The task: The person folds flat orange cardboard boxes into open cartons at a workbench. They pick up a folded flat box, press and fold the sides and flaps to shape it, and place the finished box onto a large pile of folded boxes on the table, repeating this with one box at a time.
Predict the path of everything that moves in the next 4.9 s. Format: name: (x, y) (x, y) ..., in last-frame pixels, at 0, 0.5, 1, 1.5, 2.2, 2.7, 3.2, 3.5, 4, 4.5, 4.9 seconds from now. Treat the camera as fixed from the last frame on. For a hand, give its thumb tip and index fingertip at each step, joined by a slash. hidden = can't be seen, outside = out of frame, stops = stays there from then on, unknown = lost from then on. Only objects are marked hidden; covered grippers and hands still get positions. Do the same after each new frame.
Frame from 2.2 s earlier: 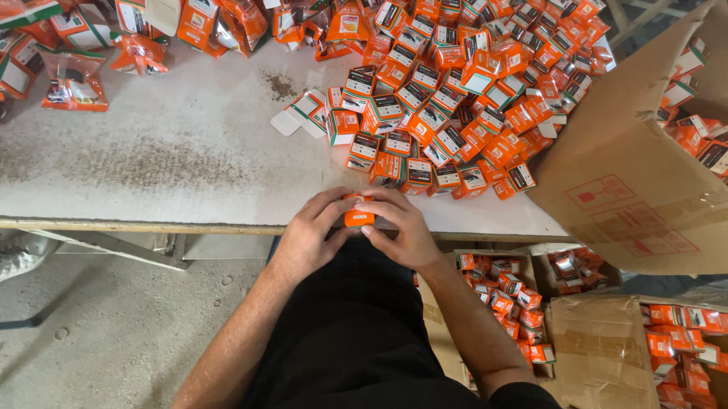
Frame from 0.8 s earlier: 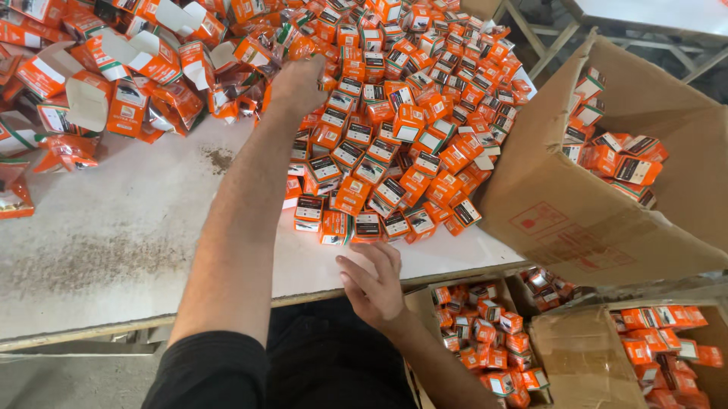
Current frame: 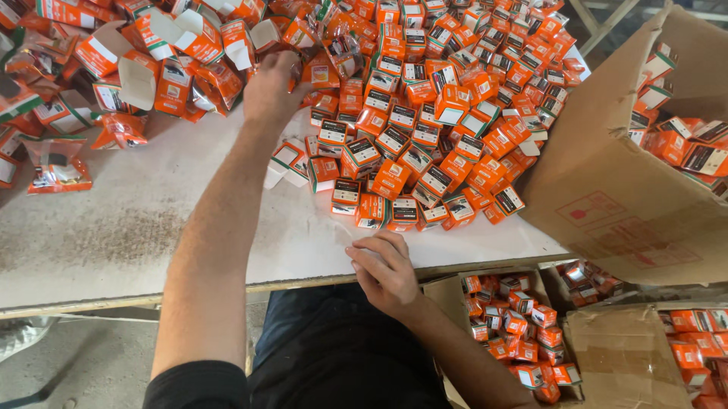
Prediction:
small orange carton: (138, 83) (138, 83) (138, 83) (138, 83) (309, 242) (322, 247) (329, 235) (331, 234) (329, 237) (327, 234) (330, 239)
orange plastic parts packet: (291, 75) (297, 42) (304, 239) (291, 271) (346, 243) (358, 245) (368, 234) (374, 227) (330, 246) stops
left hand: (313, 89)/(298, 60) (314, 69)/(303, 69) (299, 217)/(306, 218) (156, 108)/(129, 80) (305, 235)/(302, 225) (305, 262)/(303, 249) (332, 256)/(319, 224) (337, 253)/(326, 218) (334, 256)/(323, 222) (336, 258)/(325, 225) (334, 263)/(322, 239)
right hand: (356, 261)/(350, 248) (370, 245)/(369, 229) (300, 264)/(288, 228) (290, 281)/(282, 264) (322, 249)/(330, 217) (341, 233)/(338, 225) (344, 235)/(349, 216) (363, 240)/(384, 209) (338, 265)/(331, 228) (335, 242)/(336, 224) (335, 254)/(330, 228)

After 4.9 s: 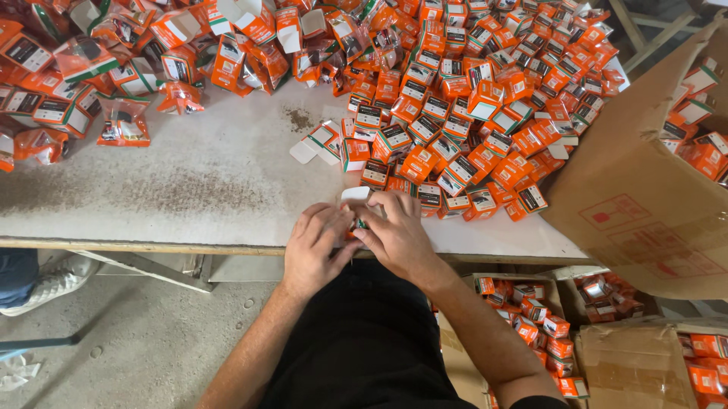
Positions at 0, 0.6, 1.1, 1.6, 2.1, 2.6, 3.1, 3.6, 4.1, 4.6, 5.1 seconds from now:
small orange carton: (354, 219) (364, 212) (363, 216) (360, 223) (358, 223) (385, 159) stops
small orange carton: (227, 64) (227, 64) (227, 64) (227, 64) (227, 64) (227, 64) (228, 56) (277, 150) (279, 197) (272, 186) (282, 181)
orange plastic parts packet: (181, 98) (181, 98) (181, 98) (181, 98) (181, 98) (181, 98) (181, 98) (181, 98) (272, 174) (345, 226) (362, 237)
left hand: (355, 244)/(346, 218) (361, 236)/(360, 213) (362, 238)/(353, 223) (358, 240)/(347, 208) (351, 246)/(351, 232) (382, 173)/(383, 154) (238, 66)/(214, 37) (238, 114)/(254, 92) (267, 190)/(266, 175) (323, 248)/(330, 229) (266, 199)/(275, 166)
right hand: (357, 235)/(355, 210) (370, 225)/(370, 204) (369, 220)/(365, 199) (365, 229)/(360, 211) (358, 246)/(352, 219) (395, 234)/(396, 218) (393, 233)/(392, 221) (385, 231)/(384, 219) (356, 245)/(373, 202) (342, 220)/(342, 195) (337, 228)/(350, 232)

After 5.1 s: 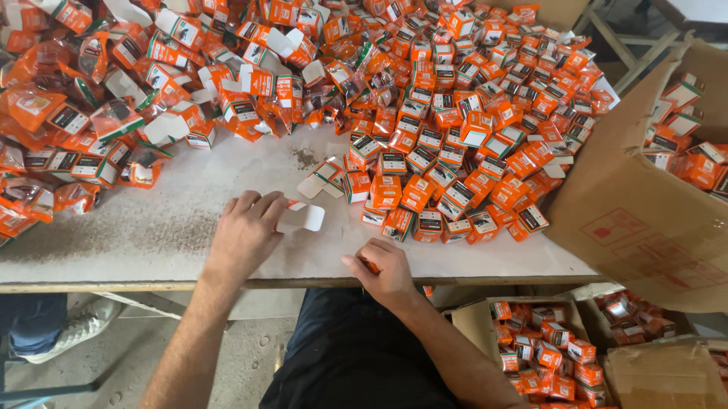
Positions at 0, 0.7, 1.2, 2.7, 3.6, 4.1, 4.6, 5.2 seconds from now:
small orange carton: (291, 216) (359, 254) (356, 248) (353, 250) (360, 246) (356, 247) stops
orange plastic parts packet: (370, 265) (390, 258) (384, 253) (352, 253) (359, 246) hidden hidden hidden
left hand: (277, 234)/(284, 202) (336, 264)/(346, 249) (362, 270)/(346, 247) (358, 269)/(343, 242) (352, 267)/(353, 251) (352, 270)/(351, 252) (356, 273)/(337, 252) (353, 281)/(355, 265)
right hand: (345, 258)/(358, 261) (373, 257)/(374, 239) (376, 249)/(378, 241) (361, 269)/(360, 243) (363, 260)/(376, 227) (367, 258)/(360, 244) (363, 274)/(354, 251) (372, 275)/(360, 255)

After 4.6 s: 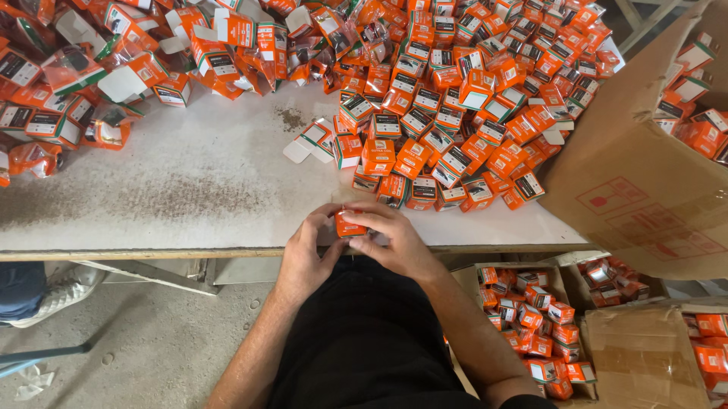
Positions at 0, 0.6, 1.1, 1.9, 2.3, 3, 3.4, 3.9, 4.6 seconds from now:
small orange carton: (350, 224) (346, 221) (348, 177) stops
small orange carton: (272, 42) (272, 42) (272, 42) (246, 115) (165, 203) (283, 243) (360, 230) (350, 236) (357, 217)
orange plastic parts packet: hidden hidden hidden (276, 129) (269, 124) (358, 237) (381, 236) (383, 241) (386, 229)
left hand: (346, 241)/(327, 220) (343, 249)/(345, 233) (344, 177)/(330, 148) (257, 150)/(259, 133) (213, 221)/(197, 217) (282, 238)/(286, 219) (357, 252)/(358, 228) (325, 250)/(335, 230) (361, 241)/(346, 218)
right hand: (353, 242)/(345, 219) (363, 243)/(351, 223) (382, 229)/(380, 218) (316, 236)/(316, 197) (263, 148)/(254, 107) (338, 237)/(344, 226) (370, 229)/(372, 208) (373, 233)/(368, 219) (375, 220)/(381, 206)

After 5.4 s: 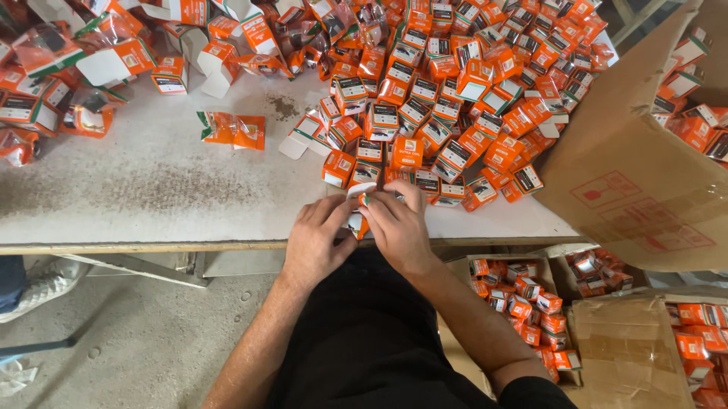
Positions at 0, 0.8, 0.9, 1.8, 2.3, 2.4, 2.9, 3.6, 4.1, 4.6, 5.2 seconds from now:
small orange carton: (358, 212) (347, 211) (348, 211) (360, 221) (357, 219) (356, 219) (438, 127) hidden hidden hidden hidden
orange plastic parts packet: (362, 211) (347, 218) hidden hidden hidden hidden hidden hidden hidden hidden hidden
left hand: (349, 237)/(355, 202) (358, 237)/(336, 206) (354, 239)/(344, 211) (356, 239)/(339, 217) (359, 241)/(351, 223) (357, 239)/(351, 226) (392, 212)/(377, 133) (421, 173)/(400, 95) (428, 145)/(405, 69) (437, 126)/(411, 48) (275, 175)/(266, 138)
right hand: (362, 211)/(368, 202) (351, 218)/(350, 207) (352, 215)/(350, 205) (364, 236)/(358, 213) (362, 235)/(357, 220) (364, 239)/(355, 221) (439, 166)/(457, 130) (432, 182)/(484, 114) (440, 154)/(485, 84) (444, 134)/(490, 64) (385, 140)/(383, 123)

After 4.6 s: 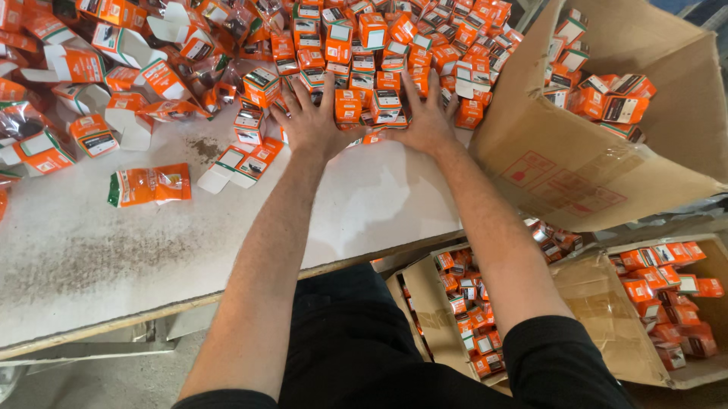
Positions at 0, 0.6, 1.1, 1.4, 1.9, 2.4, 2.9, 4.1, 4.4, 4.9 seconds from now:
small orange carton: (129, 116) (129, 116) (129, 116) (130, 114) (158, 141) (277, 239) (298, 226) (301, 224) (304, 231) (306, 229)
orange plastic parts packet: (150, 185) (150, 185) (234, 197) (260, 217) (283, 230) (310, 244) (326, 220) (324, 223) (352, 218) (309, 231)
left hand: (371, 135)/(328, 66) (214, 218)/(195, 183) (223, 179)/(217, 177) (139, 117)/(118, 71) (166, 141)/(158, 110) (290, 242)/(277, 227) (285, 235)/(279, 225) (311, 236)/(295, 214) (318, 250)/(305, 209) (321, 250)/(308, 212)
right hand: (381, 141)/(407, 68) (321, 160)/(315, 144) (245, 212)/(215, 162) (262, 238)/(253, 196) (277, 241)/(270, 231) (277, 263)/(283, 220) (314, 226)/(309, 198) (315, 231)/(323, 205) (348, 225)/(358, 195) (318, 227)/(313, 217)

